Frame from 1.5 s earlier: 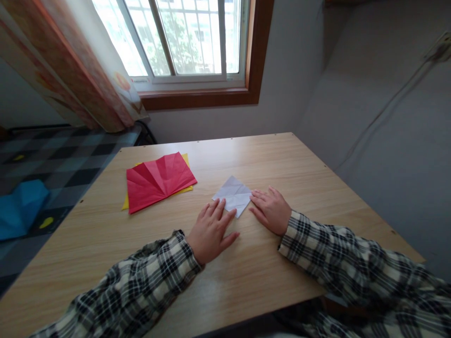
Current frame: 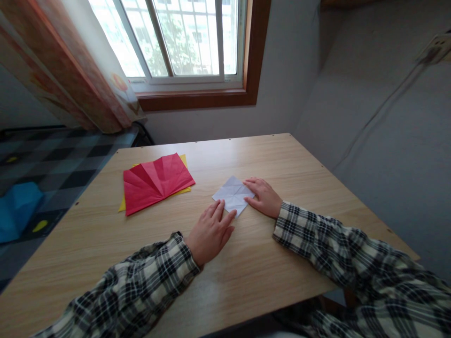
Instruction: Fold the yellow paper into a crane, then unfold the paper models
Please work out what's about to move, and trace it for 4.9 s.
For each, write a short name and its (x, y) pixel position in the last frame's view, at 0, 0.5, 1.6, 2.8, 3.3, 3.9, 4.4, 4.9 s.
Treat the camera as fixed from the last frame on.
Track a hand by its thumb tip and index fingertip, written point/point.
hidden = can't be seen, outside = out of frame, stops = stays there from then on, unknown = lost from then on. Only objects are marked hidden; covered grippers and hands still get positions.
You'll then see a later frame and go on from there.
left hand: (232, 227)/(236, 213) (232, 227)/(236, 212) (231, 228)/(235, 217) (231, 223)/(240, 204) (232, 224)/(235, 207) stops
right hand: (245, 198)/(242, 184) (247, 198)/(243, 186) (249, 199)/(243, 197) (247, 202)/(238, 204) (248, 204)/(238, 205) (251, 206)/(238, 204) (250, 205)/(235, 197) (243, 208)/(234, 196)

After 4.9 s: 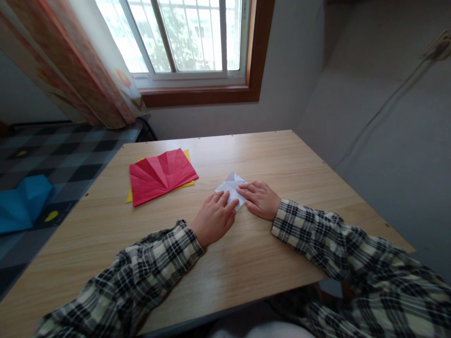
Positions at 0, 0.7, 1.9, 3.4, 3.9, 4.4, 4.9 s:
left hand: (235, 212)/(239, 203) (237, 204)/(234, 196) (237, 206)/(228, 195) (234, 208)/(238, 197) stops
right hand: (244, 202)/(236, 191) (243, 202)/(235, 191) (245, 201)/(237, 192) (246, 200)/(238, 193) (248, 198)/(241, 193) (252, 198)/(245, 193) (255, 196)/(249, 193)

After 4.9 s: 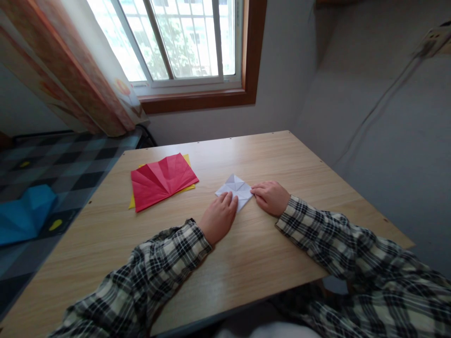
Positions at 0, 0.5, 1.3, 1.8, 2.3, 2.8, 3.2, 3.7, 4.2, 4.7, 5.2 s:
left hand: (235, 209)/(238, 198) (236, 209)/(238, 199) (237, 209)/(238, 202) (237, 209)/(239, 202) (237, 208)/(240, 201) (236, 208)/(239, 196) (238, 209)/(243, 201) (240, 207)/(237, 209) (239, 206)/(238, 205) (239, 207)/(239, 199) (240, 207)/(244, 198)
right hand: (255, 196)/(249, 194) (258, 195)/(253, 196) (249, 194)/(246, 185) (251, 193)/(249, 189) (252, 193)/(249, 193) (256, 194)/(249, 195) (259, 192)/(248, 195) (258, 192)/(249, 195) (250, 193)/(243, 187) (245, 198)/(239, 192) (246, 198)/(241, 193)

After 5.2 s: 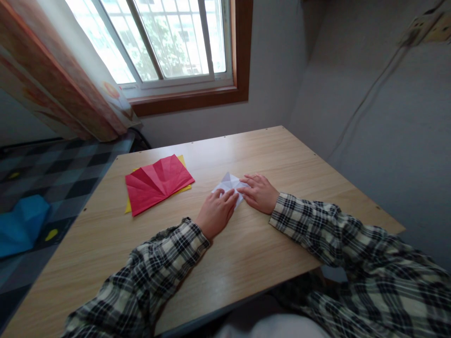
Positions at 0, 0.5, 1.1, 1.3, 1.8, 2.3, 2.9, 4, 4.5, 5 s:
left hand: (236, 205)/(240, 196) (237, 205)/(240, 197) (236, 205)/(240, 197) (236, 205)/(240, 197) (236, 205)/(241, 197) (236, 205)/(241, 198) (237, 205)/(240, 198) (234, 205)/(234, 203) (235, 203)/(235, 203) (232, 201)/(231, 202)
right hand: (242, 196)/(237, 191) (243, 194)/(240, 192) (245, 192)/(244, 193) (246, 191)/(245, 192) (248, 189)/(248, 191) (249, 187)/(250, 191) (250, 187)/(251, 190) (245, 200)/(243, 194) (245, 194)/(241, 193) (245, 193)/(242, 194)

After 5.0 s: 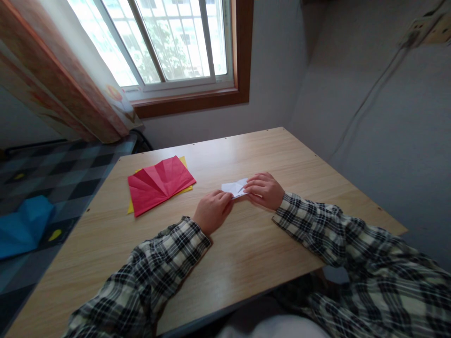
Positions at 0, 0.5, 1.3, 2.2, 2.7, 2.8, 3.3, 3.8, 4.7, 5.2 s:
white folded origami paper: (235, 189) (234, 181) (235, 179) (235, 185) (235, 186) (236, 188) (237, 193) stops
left hand: (234, 202)/(232, 203) (221, 189)/(221, 192) (227, 190)/(227, 201) (225, 190)/(218, 172) (227, 191)/(216, 174) (228, 193)/(220, 177) (229, 201)/(229, 198) (238, 209)/(241, 204) stops
right hand: (246, 194)/(244, 194) (249, 186)/(257, 157) (247, 184)/(247, 192) (249, 183)/(248, 189) (247, 187)/(243, 184) (247, 189)/(245, 181) (248, 193)/(246, 180) (248, 193)/(245, 180) (251, 189)/(245, 185) (253, 190)/(245, 189)

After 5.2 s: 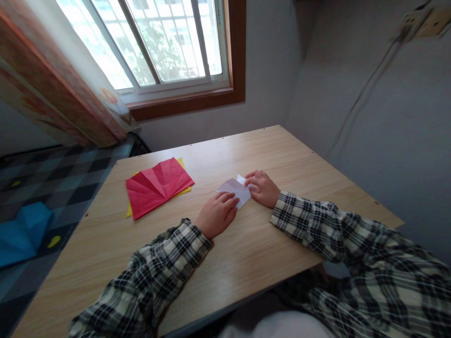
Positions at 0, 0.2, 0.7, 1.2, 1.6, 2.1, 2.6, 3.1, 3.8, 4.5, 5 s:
left hand: (236, 208)/(241, 202) (236, 208)/(241, 202) (232, 203)/(231, 198) (232, 204)/(239, 194) (233, 204)/(239, 197) (233, 205)/(240, 199) (233, 206)/(241, 199) (236, 205)/(240, 199) (237, 207)/(240, 200) (237, 206)/(234, 201) (237, 207)/(238, 195)
right hand: (252, 189)/(243, 188) (253, 190)/(245, 192) (253, 191)/(247, 193) (252, 191)/(247, 194) (251, 191)/(246, 194) (251, 193)/(247, 195) (246, 196)/(240, 194) (246, 196)/(239, 194) (242, 197)/(235, 191) stops

